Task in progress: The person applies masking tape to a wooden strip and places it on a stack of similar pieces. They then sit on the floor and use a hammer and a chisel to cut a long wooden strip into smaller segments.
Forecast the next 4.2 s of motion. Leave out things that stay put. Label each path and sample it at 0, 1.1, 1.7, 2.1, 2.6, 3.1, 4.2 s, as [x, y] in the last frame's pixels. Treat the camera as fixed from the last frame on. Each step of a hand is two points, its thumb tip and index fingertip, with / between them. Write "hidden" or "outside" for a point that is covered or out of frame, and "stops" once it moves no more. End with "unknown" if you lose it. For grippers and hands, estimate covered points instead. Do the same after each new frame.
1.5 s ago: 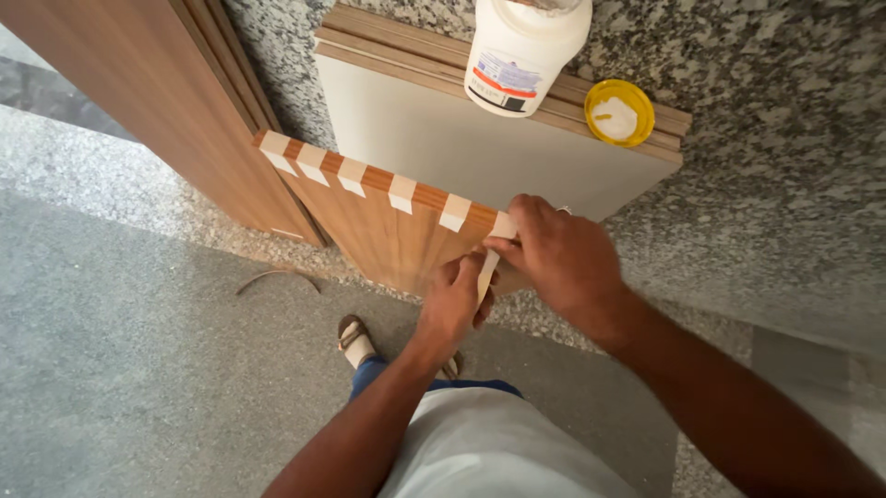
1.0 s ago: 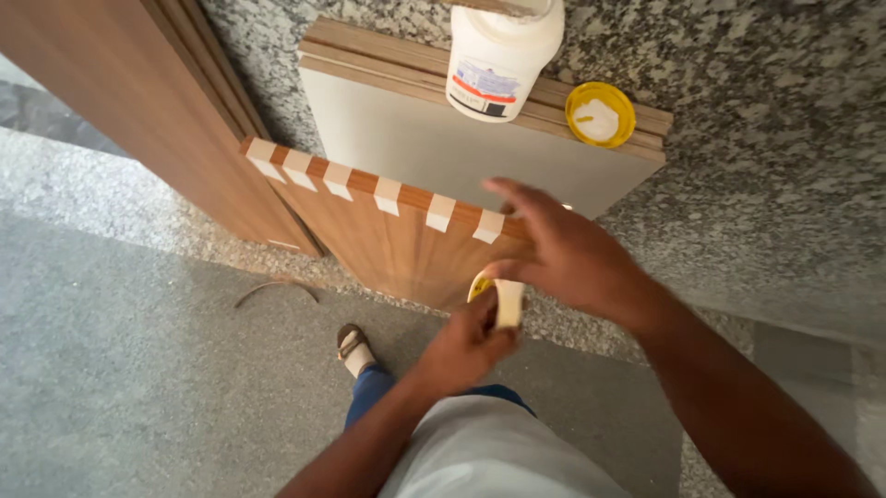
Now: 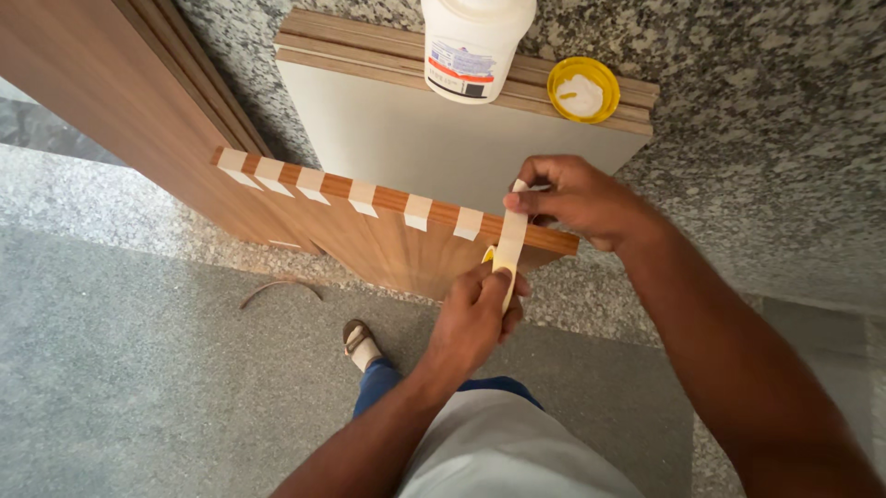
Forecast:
roll of masking tape: [500, 277] [498, 282] [482, 313] [485, 322] [522, 303] [552, 314] [532, 292]
left hand: [502, 267]/[519, 295] [491, 261]/[507, 293] [488, 293]/[491, 323] [499, 306]/[501, 333] [541, 333]/[553, 320] [570, 338]/[561, 341] [541, 259]/[544, 298]
right hand: [509, 201]/[517, 200] [491, 249]/[525, 223] [503, 243]/[518, 223] [504, 245]/[518, 226] [546, 254]/[557, 229] [573, 265]/[566, 270] [549, 212]/[519, 218]

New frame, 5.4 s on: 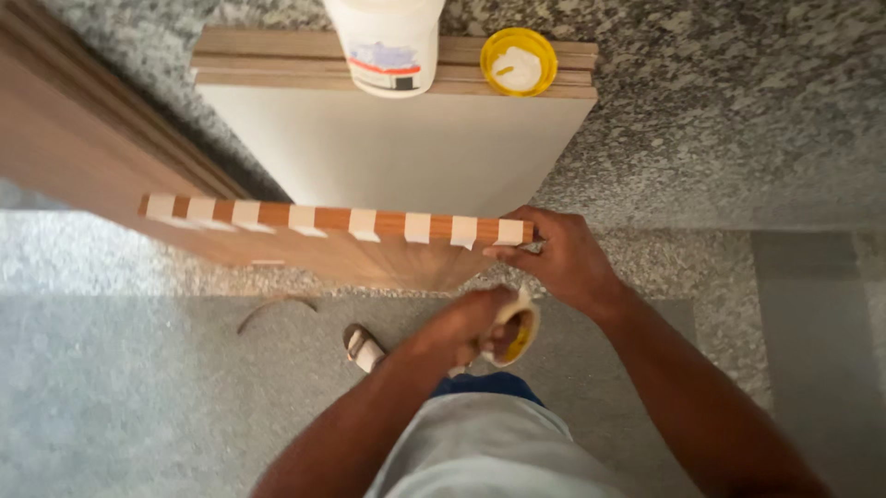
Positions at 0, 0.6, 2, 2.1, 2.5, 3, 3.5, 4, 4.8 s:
wooden panel with taped edge: [353, 253] [360, 259] [358, 260] [361, 259] [202, 275] outside outside outside outside
roll of masking tape: [511, 332] [236, 66] [276, 40] [276, 40] [276, 40] hidden hidden hidden hidden
left hand: [509, 286]/[524, 307] [293, 101]/[278, 102] [236, 252]/[197, 208] [237, 236]/[213, 210] [28, 277]/[19, 256] outside outside outside outside
right hand: [488, 254]/[493, 223] [489, 256]/[498, 224] [497, 254]/[491, 243] [495, 252]/[493, 246] [334, 212]/[346, 212] outside outside outside outside

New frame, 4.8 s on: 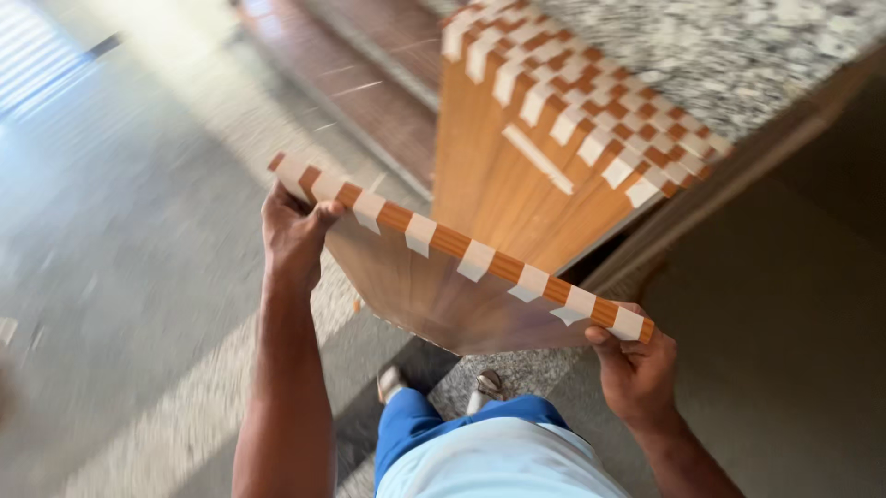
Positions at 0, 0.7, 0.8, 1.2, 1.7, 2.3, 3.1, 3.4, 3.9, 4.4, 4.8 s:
wooden panel with taped edge: [450, 290] [448, 201] [447, 199] [465, 192] [471, 183] [460, 180] [470, 168] [478, 174] [663, 256] stops
left hand: [338, 209]/[325, 180] [403, 115]/[400, 101] [409, 113]/[404, 97] [433, 109]/[408, 76] [446, 115]/[406, 60] [434, 110]/[400, 70] [447, 98]/[417, 49] [443, 104]/[401, 44] [656, 318]/[651, 316] [715, 318]/[703, 324] [694, 313]/[680, 301]
right hand: [591, 328]/[591, 314] [573, 280]/[575, 300] [572, 274]/[577, 293] [603, 252]/[614, 291] [588, 224]/[605, 244] [579, 229]/[589, 246] [591, 214]/[605, 221] [598, 219]/[608, 224] [677, 309]/[670, 310] [739, 355]/[720, 360] [704, 372]/[697, 373]

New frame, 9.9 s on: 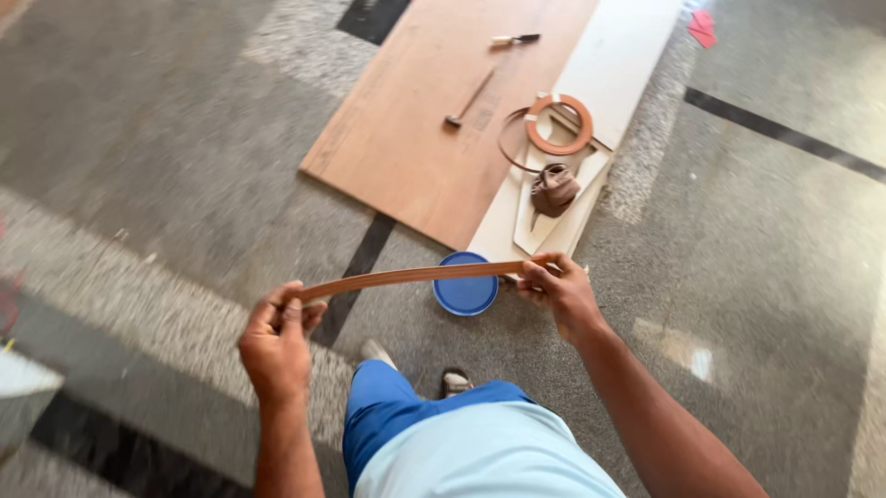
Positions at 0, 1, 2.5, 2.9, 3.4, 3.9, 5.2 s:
short wood-grain edge banding strip: [413, 274] outside [478, 127] [477, 110] [471, 90] [464, 96] [501, 37]
long coiled wood-grain edge banding: [558, 125] [558, 125] [547, 111] [543, 107] [541, 99] [537, 112] [536, 102]
left hand: [296, 301]/[299, 285] outside [477, 104]/[477, 110] [477, 67]/[482, 78] [470, 72]/[469, 76] [472, 64]/[475, 71] [482, 2]/[485, 4]
right hand: [528, 262]/[529, 259] outside [469, 94]/[468, 99] [472, 92]/[475, 97] [467, 70]/[471, 81] [458, 110]/[455, 124] [564, 99]/[558, 98]

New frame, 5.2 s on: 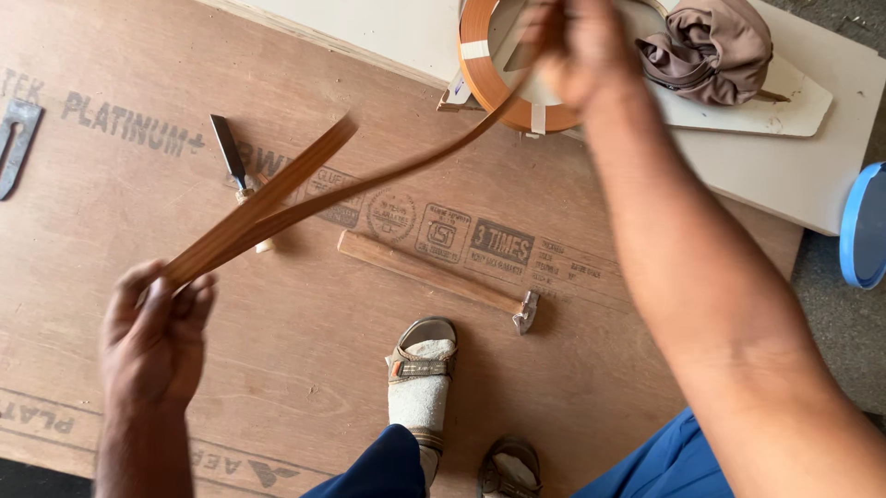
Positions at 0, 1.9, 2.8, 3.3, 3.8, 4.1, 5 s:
short wood-grain edge banding strip: [260, 202] [359, 357] [375, 295] [375, 298] [381, 308] [363, 310] [356, 329]
long coiled wood-grain edge banding: [519, 69] [527, 69] [577, 157] [574, 171] [582, 184] [578, 187] [586, 204]
left hand: [152, 282]/[158, 272] [256, 345]/[274, 337] [323, 289]/[327, 278] [324, 288]/[326, 281] [289, 293]/[288, 291] [259, 303]/[258, 301] [259, 328]/[256, 327]
right hand: outside [740, 245]/[742, 234] [408, 310]/[425, 321] [406, 314]/[415, 325] [462, 321]/[471, 327] [459, 321]/[466, 319] [457, 331]/[469, 331]

